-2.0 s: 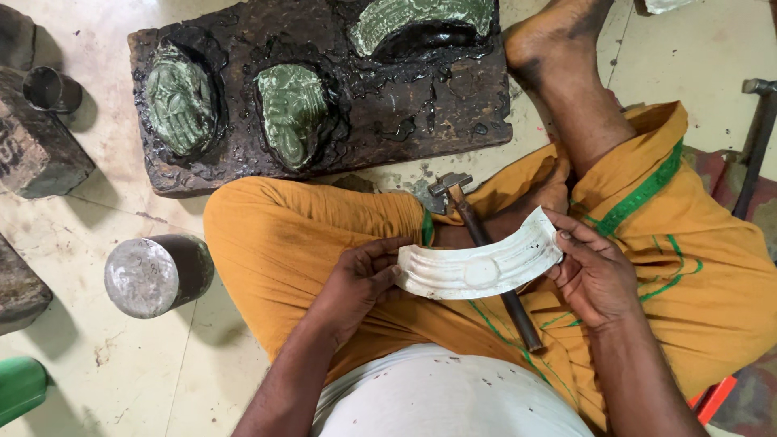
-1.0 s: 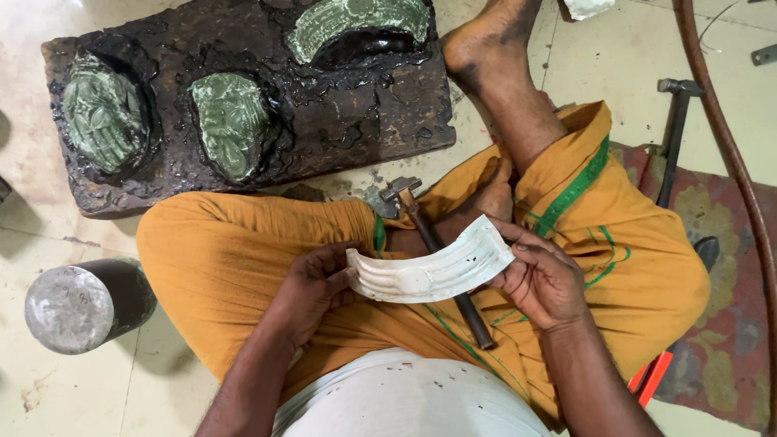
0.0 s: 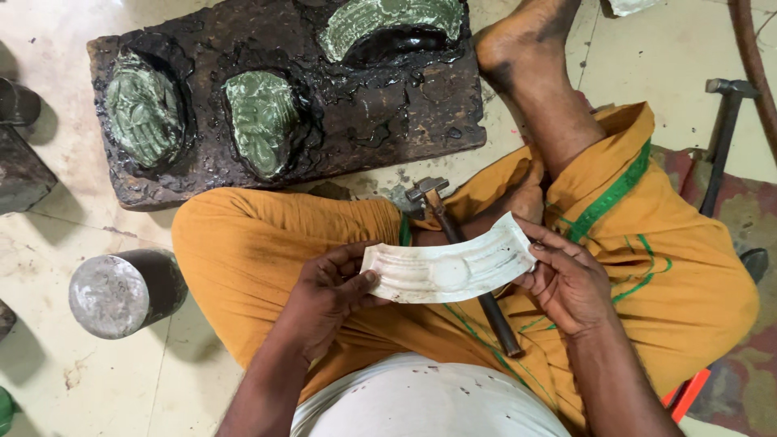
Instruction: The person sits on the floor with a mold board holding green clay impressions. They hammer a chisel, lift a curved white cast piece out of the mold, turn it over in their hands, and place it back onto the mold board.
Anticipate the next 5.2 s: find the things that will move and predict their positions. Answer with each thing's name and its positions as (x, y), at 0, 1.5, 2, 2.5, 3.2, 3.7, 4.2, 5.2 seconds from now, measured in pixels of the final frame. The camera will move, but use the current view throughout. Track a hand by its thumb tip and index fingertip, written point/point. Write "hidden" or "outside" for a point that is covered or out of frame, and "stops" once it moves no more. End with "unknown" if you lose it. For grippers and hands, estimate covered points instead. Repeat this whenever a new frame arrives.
curved white embossed piece: (449, 272) (443, 269) (428, 264) (437, 174) (398, 15) (397, 11) (376, 6) (376, 6)
small hammer with brown wooden handle: (460, 244) (460, 244) (460, 244) (454, 238) (448, 231) (448, 230) (452, 234) (465, 213)
left hand: (372, 271)/(383, 251) (355, 241)/(366, 216) (342, 198)/(348, 171) (409, 202)/(419, 183) (363, 16)/outside (392, 48)/(374, 1) (284, 126)/(258, 89) (355, 89)/(321, 45)
right hand: (535, 247)/(514, 226) (518, 247)/(507, 221) (500, 277)/(492, 262) (439, 259)/(440, 238) (455, 226)/(457, 215) (455, 222)/(453, 209) (458, 209)/(453, 198) (465, 224)/(471, 190)

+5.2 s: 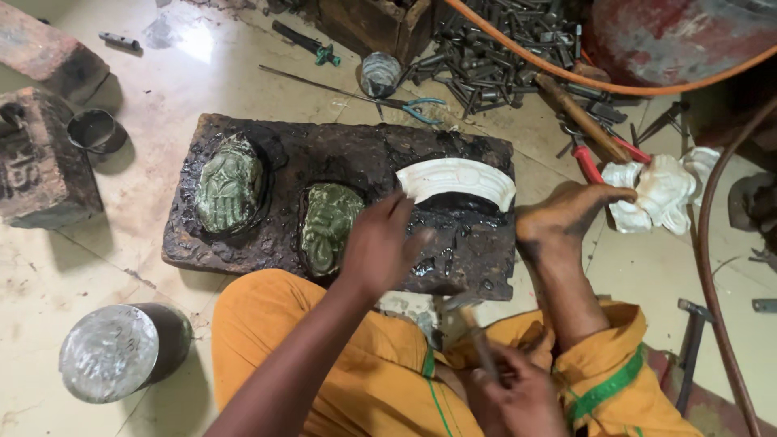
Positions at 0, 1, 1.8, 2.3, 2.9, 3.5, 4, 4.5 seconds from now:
small hammer with brown wooden handle: (488, 362) (500, 196) (484, 214) (488, 214) (517, 207) (507, 217) (515, 220) (523, 223)
left hand: (428, 233)/(411, 193) (450, 202)/(438, 177) (447, 196)/(438, 177) (447, 200)/(439, 180) (444, 197)/(443, 167) (460, 200)/(446, 174) stops
right hand: (478, 367)/(486, 335) (486, 205)/(494, 175) (475, 208)/(479, 177) (480, 214)/(484, 184) (503, 209)/(514, 181) (500, 213)/(508, 184) (510, 219)/(516, 192) (513, 222)/(525, 198)

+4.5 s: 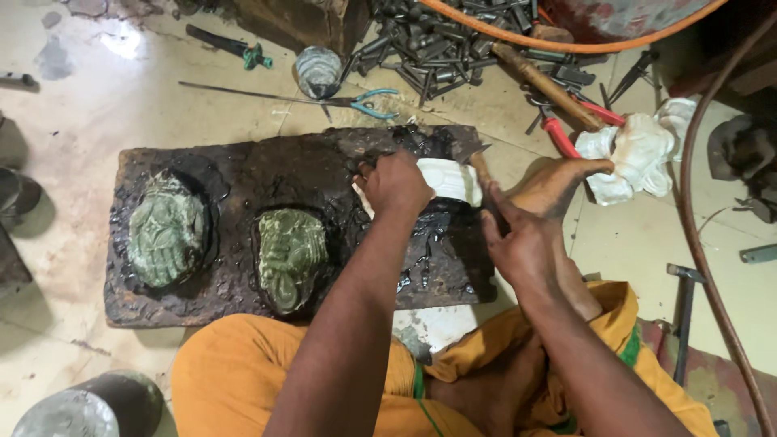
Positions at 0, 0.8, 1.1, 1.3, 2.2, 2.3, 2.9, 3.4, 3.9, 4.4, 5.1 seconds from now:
curved white embossed piece: (431, 177) (429, 177) (429, 176) (428, 177) (425, 176) (425, 177) (422, 179) (425, 178) (426, 178) (318, 86) (396, 113)
small hammer with brown wooden handle: (497, 211) (491, 238) (501, 250) (496, 252) (501, 275) (496, 302) (474, 339) (486, 334) (489, 337) stops
left hand: (425, 191)/(407, 163) (427, 194)/(410, 166) (425, 193)/(409, 164) (427, 194)/(408, 166) (428, 197)/(404, 164) (428, 195)/(406, 160) (390, 218)/(360, 160) (395, 221)/(373, 165) (397, 216)/(376, 166) (305, 169)/(263, 134) (371, 180)/(330, 137)
right hand: (485, 213)/(495, 185) (490, 230)/(507, 206) (493, 234)/(504, 217) (494, 234)/(502, 220) (495, 258)/(508, 233) (490, 281)/(496, 258) (465, 358)/(469, 322) (478, 361)/(483, 334) (485, 359)/(488, 330) stops

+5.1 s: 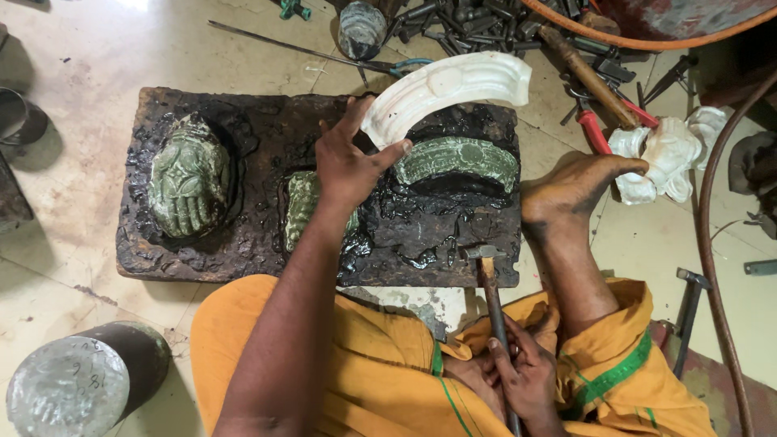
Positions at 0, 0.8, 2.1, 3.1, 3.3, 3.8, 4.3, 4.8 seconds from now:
curved white embossed piece: (444, 81) (458, 106) (463, 161) (496, 291) (491, 384) (466, 384) (461, 395) (460, 404)
left hand: (408, 149)/(370, 98) (419, 158)/(389, 103) (432, 196)/(417, 138) (488, 391)/(466, 335) (417, 323)/(416, 289) (406, 344)/(417, 334) (396, 350)/(413, 348) (411, 361)/(413, 374)
right hand: (493, 343)/(502, 315) (495, 348)/(501, 321) (492, 351)/(498, 323) (505, 329)/(507, 301) (512, 386)/(492, 356) (550, 367)/(535, 343) (535, 378)/(521, 361) (521, 388)/(512, 367)

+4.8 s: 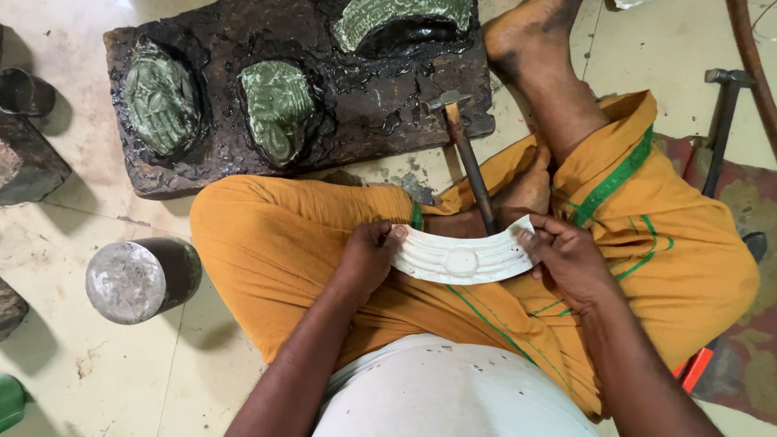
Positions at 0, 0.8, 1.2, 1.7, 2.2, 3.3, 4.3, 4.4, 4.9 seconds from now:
curved white embossed piece: (461, 260) (464, 261) (466, 257) (465, 264) (468, 268) (421, 212) (439, 209) (446, 205) (461, 194)
left hand: (405, 228)/(413, 242) (376, 209)/(407, 234) (402, 230)/(413, 233) (401, 231)/(411, 235) (398, 229)/(402, 237) (430, 233)/(459, 202) (442, 243)/(438, 156) (446, 229)/(419, 152) (453, 228)/(425, 162)
right hand: (521, 232)/(514, 220) (537, 220)/(519, 217) (543, 220)/(529, 212) (553, 241)/(531, 221) (547, 246)/(531, 226) (487, 306)/(488, 292) (516, 300)/(515, 278) (524, 282)/(519, 257) (482, 302)/(475, 273)

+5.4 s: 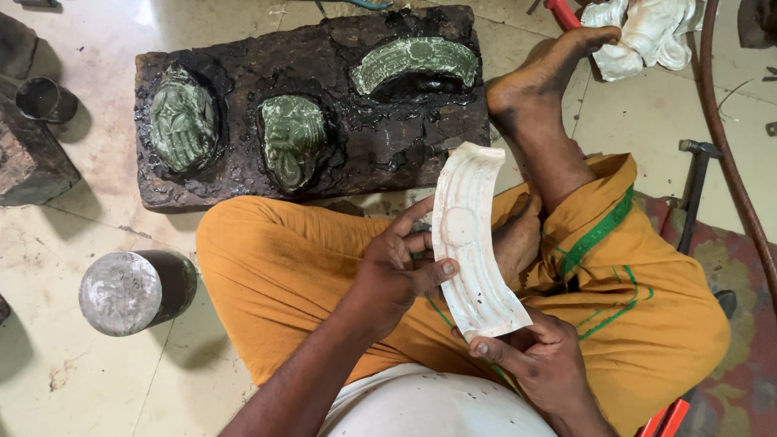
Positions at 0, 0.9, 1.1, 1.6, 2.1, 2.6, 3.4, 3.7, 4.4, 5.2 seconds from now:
curved white embossed piece: (464, 235) (359, 244) (380, 252) (389, 207) (371, 213) (362, 216) (363, 223) (371, 222) (379, 229) (378, 217)
steel hammer with black handle: (693, 199) (693, 199) (699, 199) (769, 232) (521, 298) (552, 309) (620, 292) (543, 310) (496, 343) (488, 338)
left hand: (455, 266)/(438, 201) (365, 275)/(355, 244) (383, 272)/(375, 243) (409, 238)/(387, 206) (397, 238)/(371, 214) (396, 245)/(368, 217) (392, 253)/(369, 216) (400, 260)/(379, 218) (414, 274)/(386, 226) (401, 252)/(388, 223)
right hand: (480, 345)/(479, 312) (707, 234)/(716, 227) (666, 241)/(693, 224) (726, 234)/(735, 215) (541, 321)/(550, 292) (556, 336)/(561, 295) (609, 324)/(620, 290) (558, 340)/(547, 304) (529, 318)/(530, 261) (487, 356)/(487, 324)

